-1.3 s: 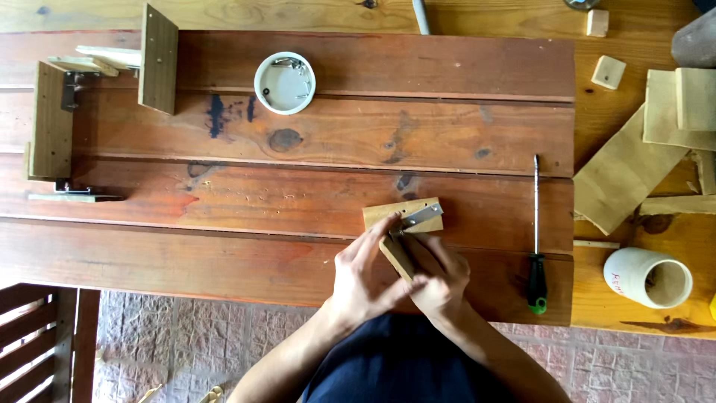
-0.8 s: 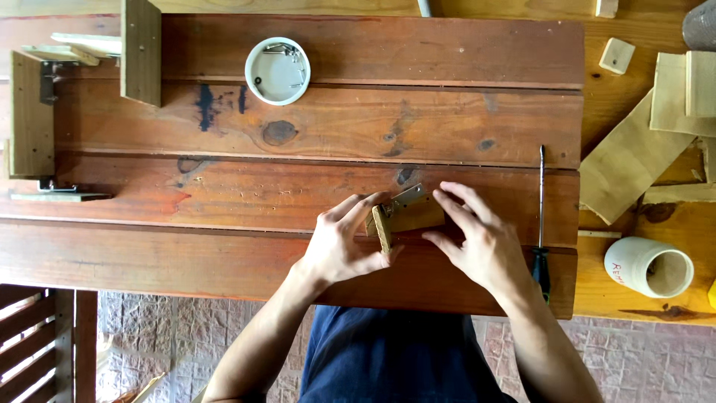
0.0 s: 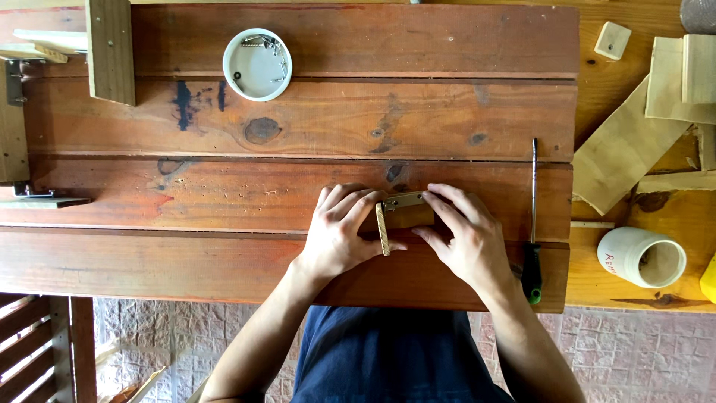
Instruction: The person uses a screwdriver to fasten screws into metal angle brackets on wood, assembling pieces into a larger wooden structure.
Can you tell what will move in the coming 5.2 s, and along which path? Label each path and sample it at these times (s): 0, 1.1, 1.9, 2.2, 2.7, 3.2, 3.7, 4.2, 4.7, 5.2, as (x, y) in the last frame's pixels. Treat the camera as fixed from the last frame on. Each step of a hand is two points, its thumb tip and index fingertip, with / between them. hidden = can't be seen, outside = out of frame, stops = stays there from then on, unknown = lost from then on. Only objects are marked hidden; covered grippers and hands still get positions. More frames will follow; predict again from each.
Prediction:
wooden piece with metal angle bracket: (383, 227) (376, 228) (367, 223) (327, 216) (301, 213) (302, 212) (331, 227) stops
small drilled wooden board: (407, 216) (402, 214) (390, 212) (350, 202) (315, 189) (313, 184) (342, 200) (346, 195) (343, 203) (342, 202)
small metal screw: hidden hidden hidden hidden (266, 75) (299, 132) (334, 194) (336, 198) (335, 200) (341, 198)
left hand: (406, 245)/(386, 193) (392, 229)/(380, 197) (387, 225)/(363, 191) (344, 220)/(323, 187) (318, 205)/(290, 178) (307, 202)/(291, 175) (331, 221)/(323, 193) (345, 222)/(324, 192) stops
right hand: (415, 229)/(418, 196) (413, 225)/(417, 196) (419, 237)/(423, 200) (381, 225)/(371, 196) (279, 79)/(273, 71) (257, 69)/(263, 64) (346, 196)/(333, 192) (347, 200)/(337, 200) (345, 202)/(334, 208) (349, 200)/(343, 197)

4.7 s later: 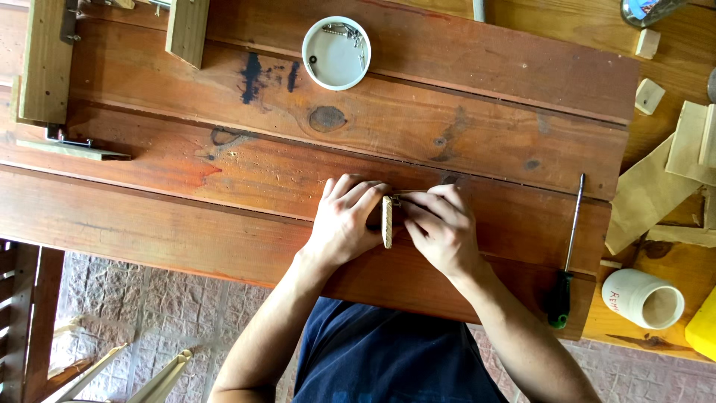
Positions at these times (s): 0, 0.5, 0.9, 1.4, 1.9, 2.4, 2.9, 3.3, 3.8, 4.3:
wooden piece with metal angle bracket: (387, 221) (386, 221) (385, 220) (386, 220) (387, 222) (407, 234) (426, 227) (424, 235) (426, 238) (422, 240)
small drilled wooden board: (403, 204) (402, 202) (401, 207) (401, 206) (410, 210) (442, 220) (450, 186) (441, 190) (449, 195) (448, 196)
left hand: (395, 224)/(389, 192) (395, 224)/(387, 191) (395, 225)/(388, 191) (396, 224)/(388, 191) (398, 226)/(389, 191) (422, 288)/(428, 190) (418, 276)/(437, 194) (426, 275)/(444, 199) (448, 209)/(451, 183) (445, 206)/(445, 191)
right hand: (407, 203)/(397, 207) (404, 202)/(402, 197) (408, 203)/(401, 190) (403, 200)/(403, 199) (419, 228)/(414, 189) (446, 243)/(458, 215) (456, 208)/(462, 193) (470, 199)/(456, 192) (473, 200)/(466, 207) (475, 202)/(467, 206)

